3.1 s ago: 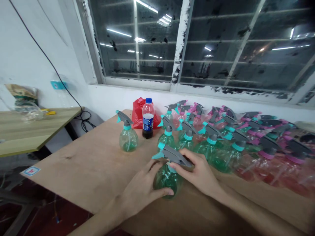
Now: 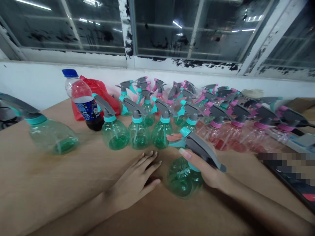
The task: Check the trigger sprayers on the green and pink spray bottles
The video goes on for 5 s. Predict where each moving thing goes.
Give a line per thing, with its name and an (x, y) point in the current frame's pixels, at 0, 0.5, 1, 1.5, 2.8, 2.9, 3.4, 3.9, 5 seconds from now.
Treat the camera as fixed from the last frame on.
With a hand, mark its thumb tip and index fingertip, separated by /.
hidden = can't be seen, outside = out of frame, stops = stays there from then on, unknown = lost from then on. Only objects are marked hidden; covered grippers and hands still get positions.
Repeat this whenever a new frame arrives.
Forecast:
green spray bottle with grey and teal trigger: (188, 169) (188, 168) (189, 167) (197, 164) (191, 169) (190, 168) (190, 170) (190, 169) (188, 167)
right hand: (180, 152)/(172, 144) (179, 155)/(174, 142) (178, 156)/(173, 144) (178, 153)/(176, 151) (178, 155)/(171, 142) (178, 154)/(172, 147) (178, 154)/(173, 142) (178, 154)/(173, 142) (178, 149)/(174, 138)

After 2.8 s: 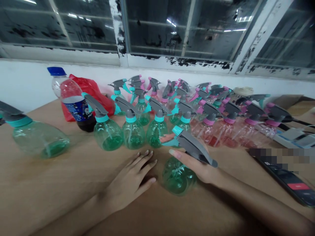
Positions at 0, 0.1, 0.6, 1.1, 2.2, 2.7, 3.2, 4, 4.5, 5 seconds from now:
green spray bottle with grey and teal trigger: (181, 167) (181, 167) (182, 168) (182, 167) (182, 165) (182, 166) (181, 165) (165, 175) (61, 194) (70, 146)
green spray bottle with grey and teal trigger: (107, 128) (107, 128) (107, 128) (107, 128) (107, 128) (107, 128) (107, 128) (107, 128) (107, 128) (105, 134)
left hand: (154, 179)/(157, 160) (154, 179)/(158, 160) (155, 180)/(156, 162) (154, 180)/(157, 161) (154, 179)/(156, 162) (155, 179)/(157, 161) (154, 180)/(157, 162) (150, 216)/(151, 158) (67, 216)/(56, 176) (70, 154)/(53, 144)
right hand: (171, 153)/(165, 141) (171, 153)/(166, 146) (172, 153)/(167, 141) (171, 153)/(166, 141) (172, 148)/(167, 136) (172, 149)/(168, 140) (172, 149)/(167, 141) (156, 158)/(154, 143) outside/(7, 175) (76, 112)/(91, 105)

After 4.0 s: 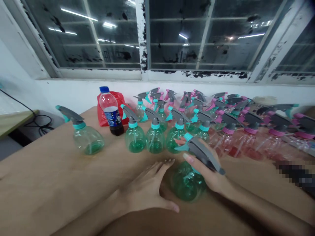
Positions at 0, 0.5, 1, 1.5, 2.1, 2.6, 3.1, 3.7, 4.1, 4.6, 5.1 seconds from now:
green spray bottle with grey and teal trigger: (191, 173) (111, 178) (108, 144) (112, 136) (111, 132) stops
green spray bottle with grey and teal trigger: (134, 132) (134, 132) (133, 136) (135, 138) (146, 170) (186, 179) (199, 174) stops
left hand: (176, 211)/(174, 160) (116, 195)/(108, 164) (110, 150)/(99, 141) (111, 142)/(102, 131) (143, 206)/(130, 160) (197, 214)/(180, 168) (206, 209)/(192, 162) (179, 189)/(178, 159) (177, 189)/(177, 159) (178, 189)/(176, 162) (178, 189)/(176, 162)
right hand: (184, 157)/(181, 145) (79, 179)/(89, 158) (121, 118)/(129, 113) (122, 115)/(125, 113) (128, 149)/(127, 141) (193, 192)/(190, 157) (198, 154)/(196, 148) (195, 153)/(192, 150) (194, 156)/(188, 147) (194, 156)/(187, 145) (194, 153)/(193, 154)

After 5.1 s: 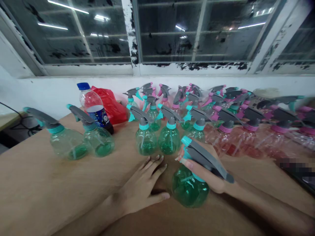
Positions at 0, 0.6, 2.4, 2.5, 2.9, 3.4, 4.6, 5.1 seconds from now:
green spray bottle with grey and teal trigger: (192, 179) (191, 177) (191, 179) (192, 179) (192, 180) (191, 179) (192, 181) (139, 181)
right hand: (183, 162)/(182, 162) (181, 165)/(172, 148) (181, 162)/(174, 153) unknown

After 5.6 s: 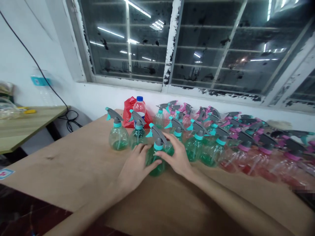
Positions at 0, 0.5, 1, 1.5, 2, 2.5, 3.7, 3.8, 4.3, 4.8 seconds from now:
green spray bottle with grey and teal trigger: (157, 155) (158, 141) (157, 137) stops
green spray bottle with grey and teal trigger: (176, 135) (176, 135) (174, 143) (181, 160) (204, 173) (221, 178) (217, 171) stops
left hand: (160, 159)/(154, 149) (160, 143)/(155, 134) (159, 141)/(152, 131) (186, 174)/(174, 151) (215, 193)/(202, 165) (235, 210)/(216, 168) (203, 196)/(199, 167) unknown
right hand: (157, 149)/(160, 137) (172, 124)/(177, 120) (173, 125)/(173, 121) (182, 140)/(182, 133) (220, 175)/(213, 153) (223, 160)/(217, 154) unknown

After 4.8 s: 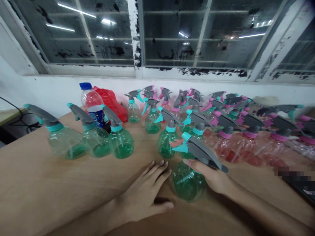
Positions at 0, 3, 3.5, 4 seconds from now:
left hand: (174, 209)/(172, 170) (170, 200)/(169, 169) stops
right hand: (185, 160)/(177, 149) (187, 158)/(184, 158) unknown

